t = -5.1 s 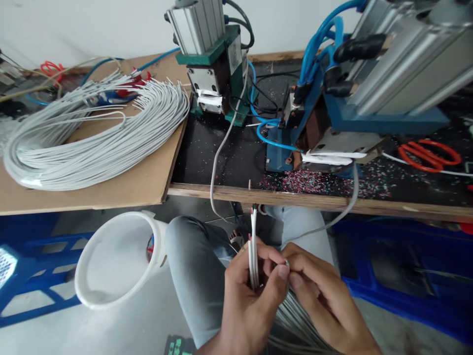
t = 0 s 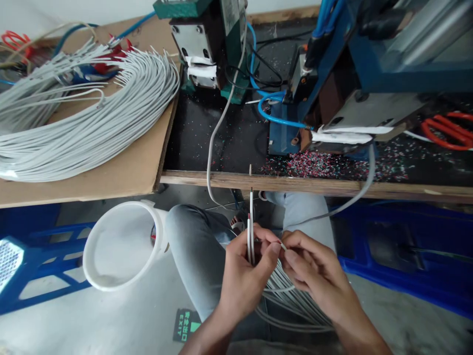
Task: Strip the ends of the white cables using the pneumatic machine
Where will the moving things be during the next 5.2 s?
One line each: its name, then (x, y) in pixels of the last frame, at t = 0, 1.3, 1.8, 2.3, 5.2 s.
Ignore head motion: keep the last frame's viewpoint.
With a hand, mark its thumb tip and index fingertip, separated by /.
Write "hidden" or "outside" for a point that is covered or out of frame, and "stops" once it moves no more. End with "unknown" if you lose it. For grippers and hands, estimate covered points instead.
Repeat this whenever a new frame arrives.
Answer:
white cable: (249, 242) hidden hidden (270, 249) hidden
white cable: (252, 222) hidden hidden (278, 236) hidden
white cable: (284, 248) hidden hidden hidden (350, 208)
left hand: (281, 241)/(279, 248) (306, 303)/(286, 304) unknown

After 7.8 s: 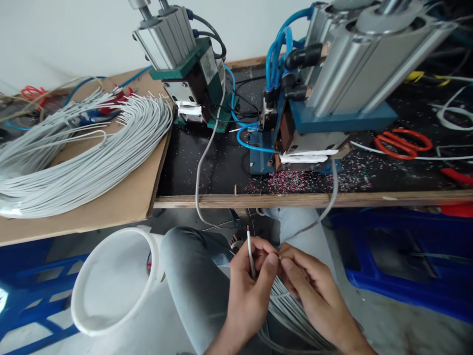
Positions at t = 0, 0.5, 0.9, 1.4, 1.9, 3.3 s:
white cable: (251, 252) (250, 255) (258, 255) (252, 250) (256, 251) (237, 228)
white cable: (279, 258) (279, 264) (278, 273) (283, 258) (284, 256) (317, 221)
left hand: (278, 250)/(275, 257) (278, 261)/(277, 267) (274, 281)/(272, 277) (279, 250)/(279, 261) (286, 248)/(282, 261) (264, 224)/(261, 236)
right hand: (282, 260)/(280, 281) (278, 265)/(275, 281) (276, 275)/(282, 298) (285, 250)/(287, 277) (287, 250)/(288, 278) (319, 185)/(312, 169)

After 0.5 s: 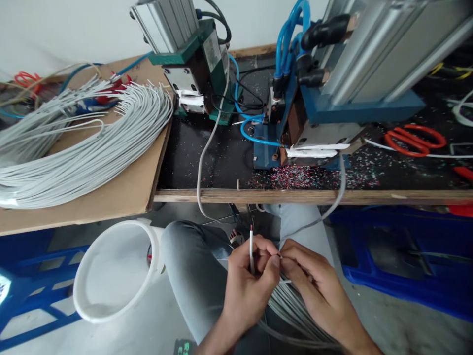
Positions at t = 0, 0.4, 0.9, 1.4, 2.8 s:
white cable: (251, 250) (260, 251) (254, 246) (258, 247) (240, 223)
white cable: (281, 260) (281, 270) (285, 254) (287, 253) (323, 218)
left hand: (280, 257)/(279, 263) (276, 278)/(274, 274) (281, 246)/(281, 258) (289, 245)/(284, 257) (268, 220)/(264, 233)
right hand: (280, 262)/(277, 277) (279, 272)/(284, 295) (288, 246)/(288, 274) (290, 247)/(290, 274) (325, 182)/(320, 164)

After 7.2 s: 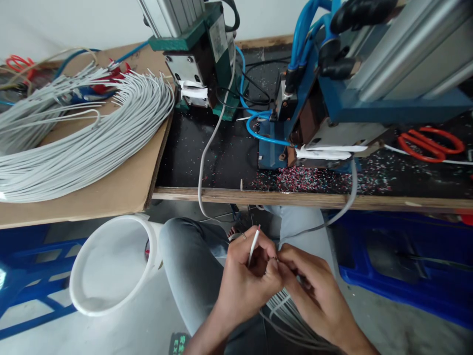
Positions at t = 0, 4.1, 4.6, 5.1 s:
white cable: (253, 246) (239, 235) (264, 240) (270, 266)
white cable: (279, 304) (284, 272) hidden hidden
left hand: (276, 261)/(273, 266) (255, 233)/(274, 241) (269, 244)/(280, 220) (263, 236)/(266, 246)
right hand: (276, 270)/(275, 282) (288, 261)/(274, 248) (262, 271)/(254, 264) (265, 277)/(260, 280)

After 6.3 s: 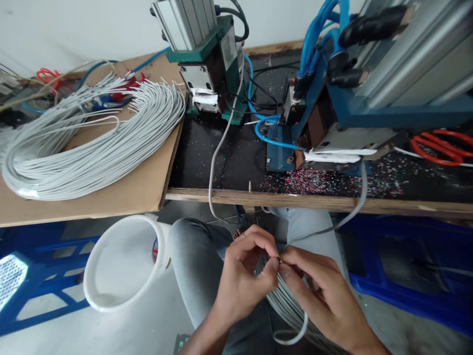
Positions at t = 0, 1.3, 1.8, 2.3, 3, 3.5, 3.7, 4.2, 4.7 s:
white cable: (305, 320) (296, 305) (298, 308) (300, 311) (294, 310) (293, 308) (292, 308) (296, 275) (301, 262)
left hand: (283, 257)/(281, 265) (280, 244)/(283, 256) (283, 246)/(285, 258) (287, 244)/(288, 254) (280, 247)/(284, 255) (281, 243)/(283, 255) (283, 241)/(283, 254) (288, 235)/(285, 250) (299, 221)/(293, 231)
right hand: (278, 265)/(281, 285) (286, 252)/(282, 275) (289, 249)/(291, 276) (289, 251)/(284, 272) (286, 248)/(282, 274) (286, 247)/(288, 275) (286, 247)/(289, 276) (292, 251)/(287, 272) (332, 279)/(288, 252)

